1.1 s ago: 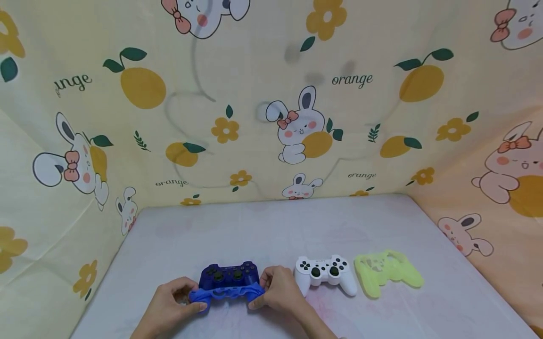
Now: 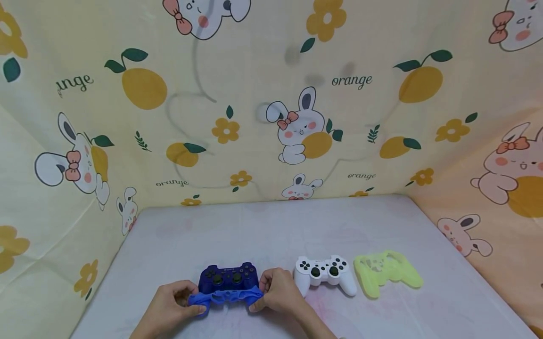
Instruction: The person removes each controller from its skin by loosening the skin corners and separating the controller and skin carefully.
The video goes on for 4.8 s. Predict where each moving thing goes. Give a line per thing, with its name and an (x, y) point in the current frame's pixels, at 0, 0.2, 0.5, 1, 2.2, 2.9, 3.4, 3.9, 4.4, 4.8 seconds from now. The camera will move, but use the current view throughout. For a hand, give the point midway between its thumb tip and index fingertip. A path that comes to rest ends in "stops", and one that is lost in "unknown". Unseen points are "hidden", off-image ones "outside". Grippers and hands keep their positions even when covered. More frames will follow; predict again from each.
blue silicone controller skin: (226, 297) (226, 297) (225, 299) (226, 300) (228, 303) (231, 300) (236, 298) (240, 292) (248, 289) (251, 284)
dark blue game controller: (228, 279) (228, 278) (228, 279) (226, 280) (227, 267) stops
left hand: (207, 302) (207, 302) (207, 303) (207, 304) (212, 306) (217, 302) (222, 300) (228, 293) (241, 287) (241, 285)
right hand: (260, 300) (261, 300) (260, 301) (261, 301) (258, 304) (258, 302) (263, 300) (265, 294) (271, 280) (278, 274)

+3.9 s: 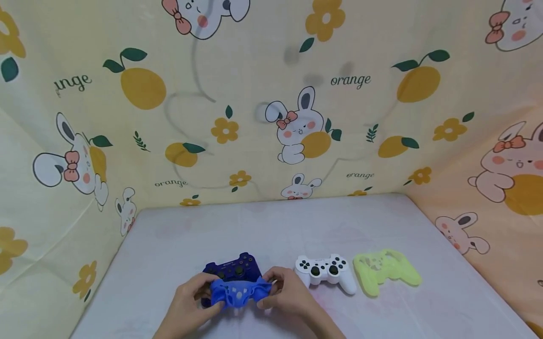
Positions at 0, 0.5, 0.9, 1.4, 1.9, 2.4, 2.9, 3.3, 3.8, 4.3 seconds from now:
blue silicone controller skin: (240, 292) (248, 289) (251, 284) (245, 279) (245, 276) (243, 275) (244, 281) (250, 279) (255, 280) (268, 288)
left hand: (229, 292) (241, 287) (242, 285) (230, 277) (226, 274) (224, 271) (228, 271) (232, 271) (237, 275) (248, 282)
right hand: (265, 294) (271, 280) (278, 274) (280, 278) (284, 273) (280, 278) (277, 276) (284, 269) (287, 270) (297, 281)

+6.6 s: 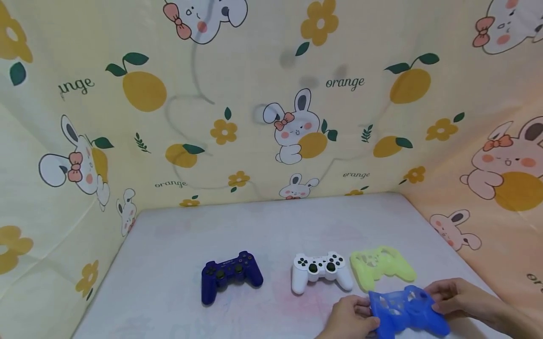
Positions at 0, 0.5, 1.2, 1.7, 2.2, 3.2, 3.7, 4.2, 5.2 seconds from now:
left hand: (381, 315) (380, 317) (337, 299) (285, 268) (230, 261) (208, 269) (211, 272) (214, 274) (217, 270)
right hand: (431, 303) (434, 304) (398, 274) (333, 267) (285, 263) (260, 263) (261, 265) (261, 269) (263, 262)

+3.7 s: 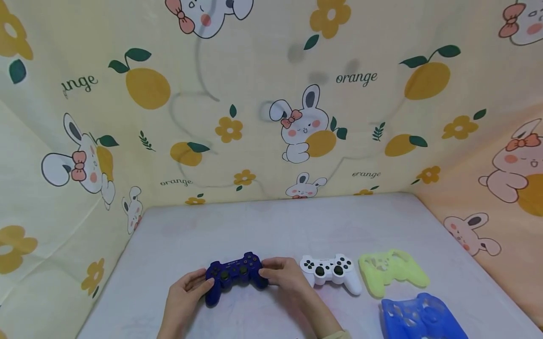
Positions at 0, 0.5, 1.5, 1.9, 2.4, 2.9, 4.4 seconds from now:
dark blue game controller: (236, 272) (236, 275) (240, 271) (267, 269) (310, 302) (334, 315) (343, 321)
left hand: (216, 273) (219, 275) (221, 271) (246, 272) (286, 299) (310, 318) (313, 317)
right hand: (266, 267) (266, 271) (269, 264) (298, 264) (344, 300) (369, 310) (376, 309)

